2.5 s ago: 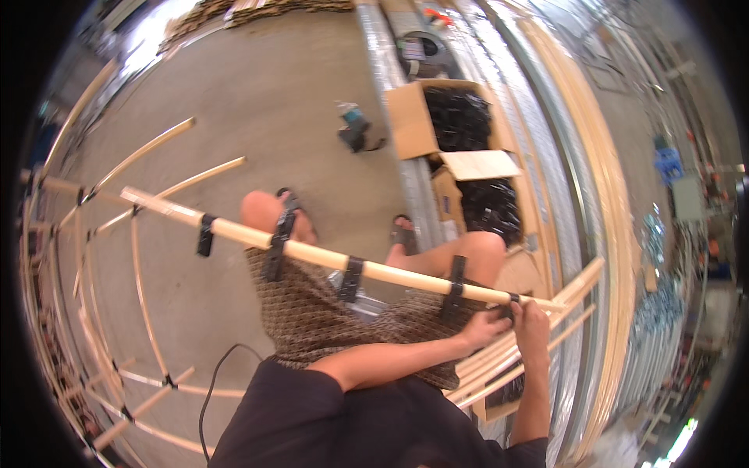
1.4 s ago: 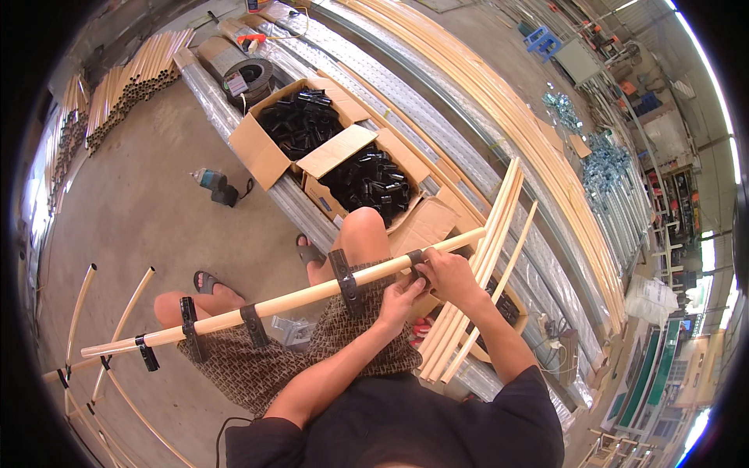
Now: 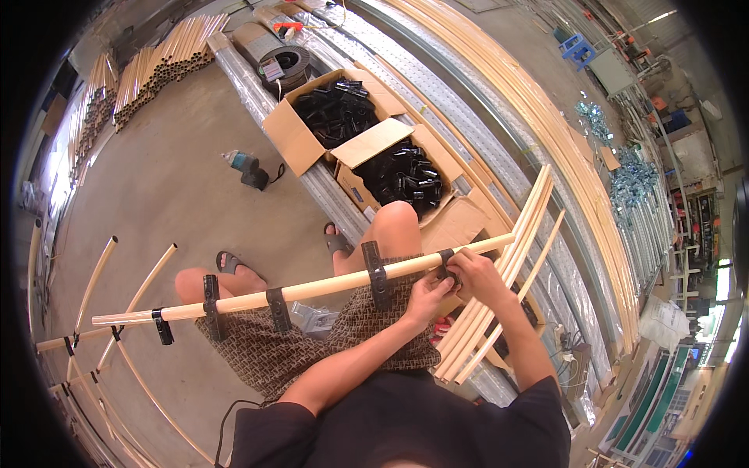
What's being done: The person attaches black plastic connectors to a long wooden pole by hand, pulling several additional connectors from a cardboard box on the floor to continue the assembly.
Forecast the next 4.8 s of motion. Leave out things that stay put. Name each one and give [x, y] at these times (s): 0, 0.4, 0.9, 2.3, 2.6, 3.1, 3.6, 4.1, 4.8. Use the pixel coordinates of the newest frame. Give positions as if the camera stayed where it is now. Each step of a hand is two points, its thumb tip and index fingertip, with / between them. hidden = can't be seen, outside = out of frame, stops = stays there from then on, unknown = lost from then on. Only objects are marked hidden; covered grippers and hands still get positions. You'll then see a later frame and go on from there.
long wooden pole with black connectors: [307, 291] [304, 287] [309, 267] [275, 290] [275, 286] [286, 272] [300, 278] [311, 288] [317, 292]
long black plastic connector: hidden hidden hidden hidden hidden hidden [524, 330] [522, 269] [506, 226]
short black plastic connector: [447, 263] [427, 259] [411, 257] [420, 261] [410, 257] [416, 263] [424, 263] [430, 262] [434, 263]
left hand: [449, 279]/[451, 269] [438, 278]/[439, 266] [414, 284]/[410, 269] [312, 297]/[295, 289] [301, 290]/[291, 283] [298, 285]/[287, 279] [306, 288]/[298, 278] [313, 294]/[305, 280] [316, 294]/[305, 282]
right hand: [450, 268]/[453, 264] [439, 266]/[445, 262] [480, 280]/[480, 279] [491, 274]/[497, 271] [502, 294]/[505, 294] [496, 331]/[495, 335] [525, 321]/[528, 319] [520, 270]/[527, 264] [511, 216]/[507, 215]

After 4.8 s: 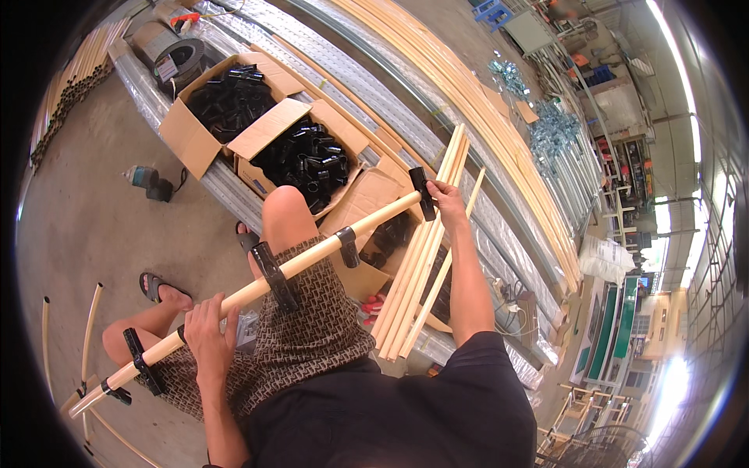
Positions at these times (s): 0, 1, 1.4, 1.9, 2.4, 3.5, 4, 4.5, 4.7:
long wooden pole with black connectors: [240, 300] [237, 299] [232, 302] [228, 299] [224, 309] stops
long black plastic connector: [423, 193] [420, 198] [416, 196] [422, 196] [421, 202] [340, 259] [337, 261] [321, 266] [318, 267]
left hand: [233, 309]/[220, 298] [237, 307]/[225, 297] [236, 309]/[224, 300] [229, 307]/[220, 297] [228, 300]/[219, 277] [341, 276]/[339, 259] [341, 274]/[333, 261] [302, 280]/[299, 258] [298, 281]/[299, 261]
right hand: [426, 182]/[423, 181] [410, 194]/[420, 192] [416, 209]/[423, 200] [419, 209]/[428, 200] [425, 217]/[433, 195] [350, 278]/[338, 246] [345, 278]/[334, 246] [341, 279]/[335, 252] [337, 278]/[332, 254]

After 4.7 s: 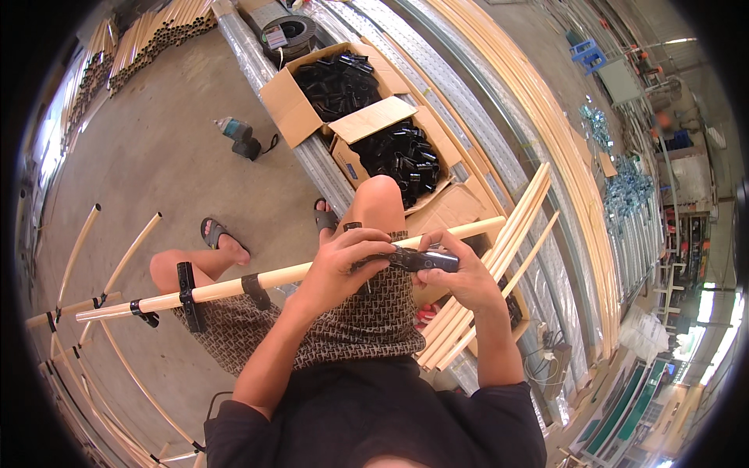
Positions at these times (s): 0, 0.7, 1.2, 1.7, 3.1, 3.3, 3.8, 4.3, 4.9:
long black plastic connector: [406, 259] [403, 259] [404, 259] [409, 262] [511, 228] [505, 226] [504, 218] [500, 223] [498, 216]
left hand: [383, 266]/[390, 248] [381, 265]/[387, 247] [390, 262]/[387, 247] [394, 266]/[397, 248] [378, 257]/[373, 236] [357, 254]/[351, 237] stops
right hand: [421, 273]/[421, 250] [417, 268]/[414, 249] [419, 270]/[414, 251] [426, 271]/[420, 254] [507, 223]/[512, 225] [507, 219]/[507, 221] [511, 213]/[507, 214] [507, 221]/[501, 219] [491, 230]/[501, 216]

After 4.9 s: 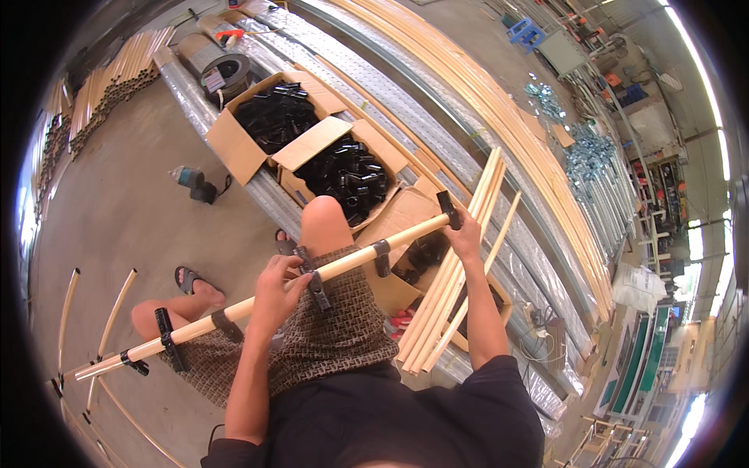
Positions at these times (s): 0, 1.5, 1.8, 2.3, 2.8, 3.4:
long wooden pole with black connectors: [260, 302] [235, 301] [233, 300] [222, 303] [200, 309] [183, 323]
long black plastic connector: [449, 211] [414, 193] [362, 219] [350, 203] [298, 186] [240, 214]
short black plastic connector: [382, 257] [348, 245] [347, 244] [332, 235] [286, 216] [238, 240]
left hand: [308, 277]/[301, 263] [286, 259]/[268, 270] [286, 258]/[267, 271] [266, 253]/[256, 271] [204, 335]/[211, 328] [166, 353]/[169, 337]
right hand: [445, 225]/[453, 210] [411, 213]/[415, 186] [369, 239]/[373, 209] [352, 228]/[355, 196] [306, 211]/[303, 178] [248, 239]/[238, 197]

